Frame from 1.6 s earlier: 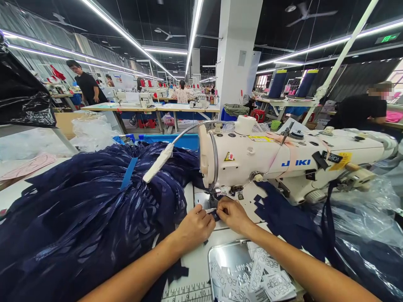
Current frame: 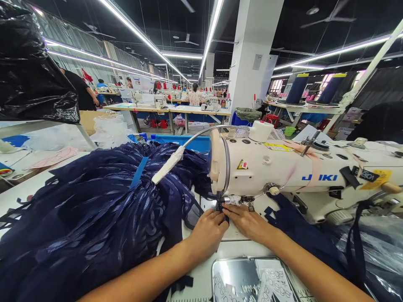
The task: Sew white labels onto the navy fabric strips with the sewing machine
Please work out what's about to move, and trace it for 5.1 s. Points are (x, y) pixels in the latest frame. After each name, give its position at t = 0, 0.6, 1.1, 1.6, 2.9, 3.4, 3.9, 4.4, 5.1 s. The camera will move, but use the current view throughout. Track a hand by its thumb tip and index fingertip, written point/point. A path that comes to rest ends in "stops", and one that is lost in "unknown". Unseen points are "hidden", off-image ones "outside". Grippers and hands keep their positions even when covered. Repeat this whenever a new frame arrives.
navy fabric strip: (223, 217) (225, 214) (221, 213) (213, 204) (204, 206) (209, 202) (209, 201) (211, 199) (211, 197)
left hand: (222, 227)/(225, 228) (222, 221)/(225, 222) (219, 224)/(223, 222) (205, 214)/(217, 208) (203, 223)/(209, 215) (210, 224)/(220, 218) (209, 224)/(219, 212) (210, 212)/(211, 208) (209, 207)/(214, 203)
right hand: (235, 219)/(222, 211) (234, 215)/(221, 208) (232, 214)/(221, 206) (226, 223)/(219, 213) (230, 221)/(220, 217) (230, 220)/(220, 214) (228, 223)/(220, 210) (228, 213)/(224, 203) (237, 220)/(233, 223)

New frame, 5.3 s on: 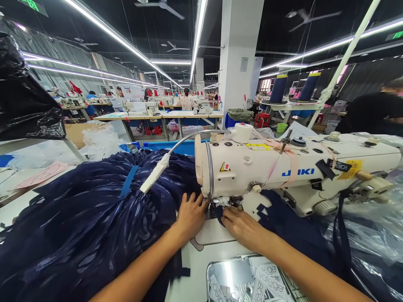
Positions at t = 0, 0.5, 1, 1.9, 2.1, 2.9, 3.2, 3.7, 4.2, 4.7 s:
tied bundle of navy strips: (111, 211) (111, 211) (111, 211) (93, 222) (92, 223) (78, 249) (88, 229) (90, 231) (100, 218) (100, 218)
navy fabric strip: hidden hidden hidden hidden hidden hidden hidden (208, 264) (206, 264) (207, 228)
left hand: (203, 211)/(208, 206) (205, 206)/(207, 205) (205, 205)/(207, 202) (161, 219)/(172, 209) (164, 216)/(167, 216) (174, 260)/(191, 251) (176, 274)/(192, 249) (185, 273)/(191, 273) (202, 250)/(202, 264) (218, 231)/(214, 238)
right hand: (230, 223)/(225, 226) (227, 223)/(223, 224) (230, 218)/(223, 218) (207, 236)/(198, 231) (180, 218)/(177, 206) unknown

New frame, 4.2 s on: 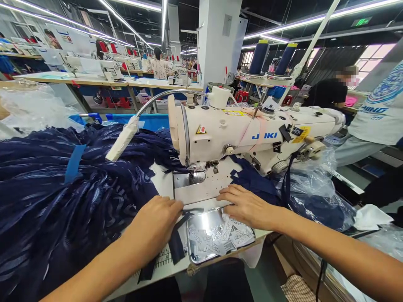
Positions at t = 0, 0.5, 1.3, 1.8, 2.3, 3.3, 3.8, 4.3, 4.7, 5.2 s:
navy fabric strip: (183, 219) (183, 192) (180, 190) (173, 192) (189, 190) (191, 192) (189, 194) (191, 191) stops
left hand: (179, 209)/(179, 220) (193, 193)/(190, 200) (193, 192)/(191, 194) (185, 191)/(185, 198) (186, 189)/(186, 195) (189, 194)/(184, 200) stops
right hand: (229, 214)/(227, 217) (227, 204)/(228, 210) (191, 186)/(194, 191) unknown

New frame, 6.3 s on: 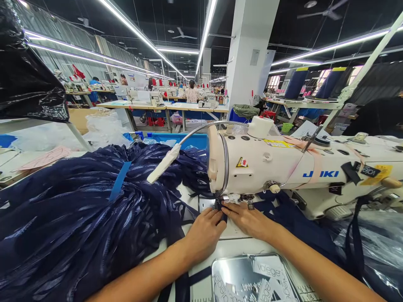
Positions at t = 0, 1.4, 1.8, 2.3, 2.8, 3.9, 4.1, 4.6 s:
navy fabric strip: (222, 215) (219, 213) (209, 207) (209, 203) (208, 202) (209, 196) stops
left hand: (218, 226)/(222, 229) (212, 221)/(215, 221) (200, 210)/(211, 204) (211, 217)/(218, 218) (206, 220)/(219, 216) (206, 207)/(215, 204) (206, 205)/(210, 202) (207, 203)/(213, 199)
right hand: (234, 216)/(221, 209) (231, 214)/(222, 206) (226, 221)/(217, 213) (228, 218)/(218, 215) (228, 218)/(220, 214) (226, 211)/(221, 202) (225, 211)/(225, 202) (237, 218)/(233, 221)

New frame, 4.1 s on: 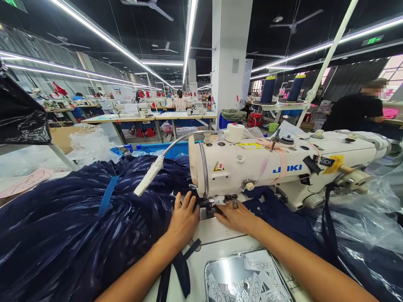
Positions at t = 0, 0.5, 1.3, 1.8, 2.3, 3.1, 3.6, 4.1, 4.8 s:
navy fabric strip: hidden hidden (197, 244) (197, 244) (193, 240) (222, 244) (201, 226) (197, 225) (194, 227)
white label: hidden hidden hidden hidden hidden hidden (219, 242) (207, 220) (207, 226)
left hand: (197, 212)/(201, 208) (198, 209)/(204, 205) (200, 206)/(205, 202) (199, 206)/(203, 202) (182, 262)/(185, 271) (210, 240)/(215, 248) (212, 224)/(207, 228) (211, 226)/(209, 226) (208, 226)/(205, 231)
right hand: (216, 215)/(217, 206) (228, 220)/(225, 223) (224, 223)/(220, 225) (227, 215)/(221, 216) (228, 213)/(226, 209) (252, 265)/(252, 270) (225, 231)/(229, 232) (209, 216)/(214, 221) (234, 216)/(232, 214)

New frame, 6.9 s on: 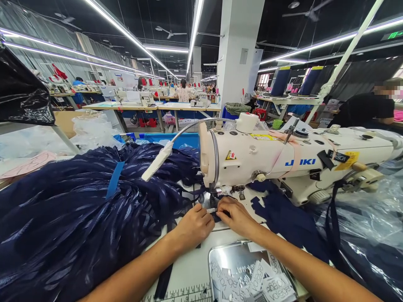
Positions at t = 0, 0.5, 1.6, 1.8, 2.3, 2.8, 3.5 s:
navy fabric strip: (213, 216) (214, 216) (213, 217) (214, 218) (212, 218) (212, 216) (216, 209)
small navy fabric tab: (219, 216) (229, 204) (223, 201) (224, 202) (224, 202) (224, 202) (214, 200)
left hand: (210, 221)/(209, 224) (210, 222)/(208, 227) (205, 229)/(210, 230) (205, 230)/(209, 231) (203, 229)/(207, 231) (203, 232)/(208, 230) (211, 224)/(217, 221)
right hand: (219, 212)/(218, 218) (223, 227)/(216, 224) (220, 215)/(210, 216) (221, 217)/(213, 216) (221, 219)/(213, 214) (224, 221)/(214, 213) (228, 209)/(216, 203)

